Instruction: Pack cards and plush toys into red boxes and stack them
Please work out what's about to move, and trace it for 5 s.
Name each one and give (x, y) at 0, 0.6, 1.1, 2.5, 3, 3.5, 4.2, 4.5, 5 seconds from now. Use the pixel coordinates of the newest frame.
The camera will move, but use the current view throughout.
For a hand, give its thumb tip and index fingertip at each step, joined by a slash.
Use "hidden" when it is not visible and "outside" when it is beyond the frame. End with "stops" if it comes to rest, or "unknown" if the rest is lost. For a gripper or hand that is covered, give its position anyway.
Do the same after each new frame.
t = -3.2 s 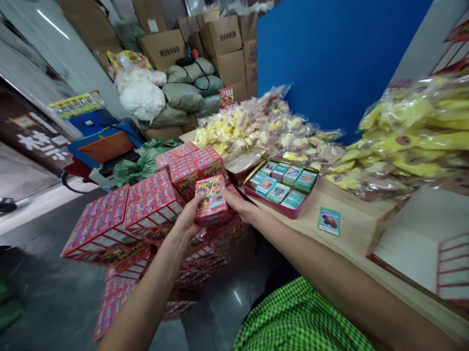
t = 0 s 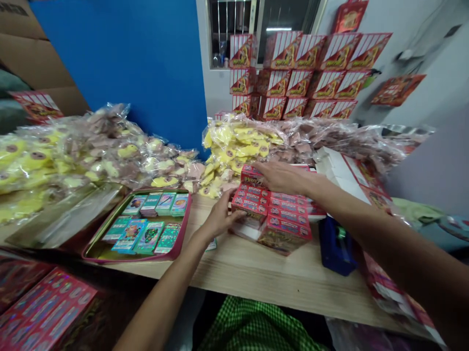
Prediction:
bunch of small red boxes: (251, 198) (252, 202) (253, 206) (199, 188) hidden hidden hidden hidden hidden
display carton of red boxes: (270, 216) (273, 218) (274, 219) (227, 194) (199, 193) (171, 192) stops
stack of flat red box blanks: (302, 172) (302, 172) (302, 172) (302, 172) (302, 172) (302, 172) (304, 190) (295, 192) (256, 178)
left hand: (247, 214)/(242, 192) (240, 213)/(236, 202) (242, 223)/(242, 211) (190, 228)/(195, 207) unknown
right hand: (261, 183)/(250, 174) (260, 182)/(247, 166) (249, 183)/(246, 171) (268, 198)/(250, 191) unknown

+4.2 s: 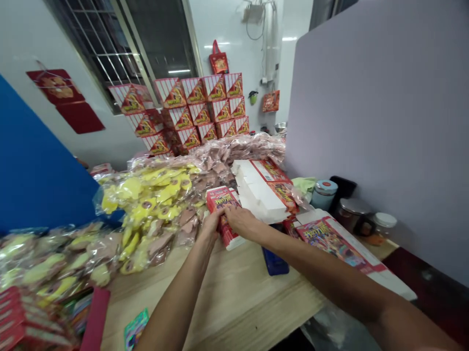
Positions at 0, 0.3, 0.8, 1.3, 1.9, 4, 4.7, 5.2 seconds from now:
stack of flat red box blanks: (226, 213) (209, 226) (160, 235) (199, 245) (343, 239) (327, 240) (325, 230) (325, 230)
left hand: (222, 202)/(225, 204) (207, 217)/(205, 213) (150, 238)/(149, 232) (196, 237)/(194, 223) (329, 220)/(329, 222) unknown
right hand: (231, 216)/(226, 214) (223, 238)/(215, 232) (226, 291)/(211, 292) (353, 224)/(341, 223) (366, 224)/(347, 212) (335, 219)/(334, 212) (347, 225)/(339, 213) (360, 217)/(352, 200)

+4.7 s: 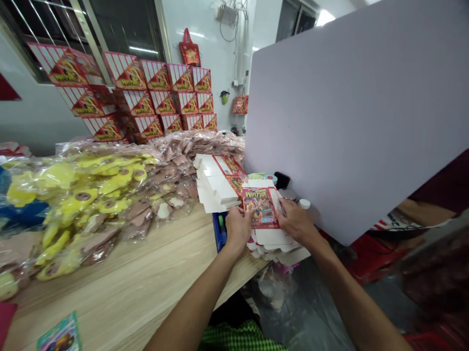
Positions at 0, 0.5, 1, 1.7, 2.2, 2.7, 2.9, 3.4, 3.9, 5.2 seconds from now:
red printed toy box: (262, 208) (262, 200) (157, 301) (136, 312) (137, 337) outside outside outside outside (143, 277)
left hand: (253, 210)/(248, 215) (255, 199)/(250, 205) (139, 328)/(182, 264) (119, 316)/(139, 303) unknown
right hand: (278, 209)/(276, 200) (285, 201)/(283, 189) (178, 263)/(167, 239) (142, 279)/(147, 281) unknown

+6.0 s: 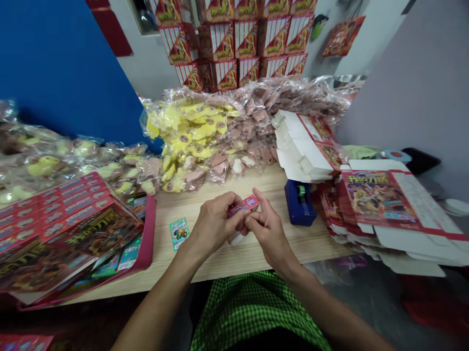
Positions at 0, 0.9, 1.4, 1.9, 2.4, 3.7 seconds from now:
red printed toy box: (243, 210) (235, 234) (252, 235) (251, 231) (214, 216) (232, 242)
small white toy in clear bag: (237, 167) (236, 163) (243, 190) stops
pink plush toy in clear bag: (219, 169) (219, 169) (219, 169) (213, 171) (236, 191) (246, 226)
left hand: (246, 210)/(243, 212) (198, 201)/(199, 207) (250, 266)/(243, 227) (254, 260)/(245, 224) (216, 235)/(200, 203) (231, 261)/(235, 222)
right hand: (242, 216)/(253, 189) (231, 178)/(230, 168) (229, 181)/(232, 178) (210, 162)/(216, 163) (245, 186)/(239, 181) (253, 218)/(242, 212)

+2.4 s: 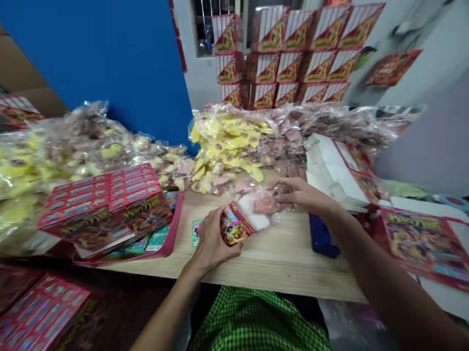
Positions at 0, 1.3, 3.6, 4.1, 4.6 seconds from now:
bunch of small red boxes: (77, 210) (77, 210) (66, 213) hidden outside
display carton of red boxes: (108, 211) (108, 211) (98, 210) outside outside
red printed toy box: (239, 221) (251, 251) (240, 248) stops
pink plush toy in clear bag: (265, 203) (266, 239) hidden hidden hidden
left hand: (236, 241)/(227, 206) (246, 272)/(256, 233) (7, 235)/(69, 215) unknown
right hand: (275, 200)/(268, 193) (274, 233)/(263, 224) (142, 187)/(136, 188) (15, 267)/outside (155, 222)/(159, 215)

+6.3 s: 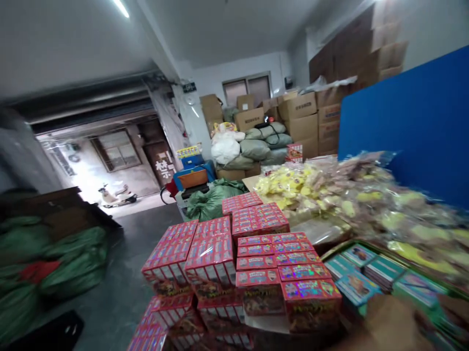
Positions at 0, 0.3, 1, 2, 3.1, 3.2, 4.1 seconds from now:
left hand: outside/(441, 337) outside/(438, 350) outside unknown

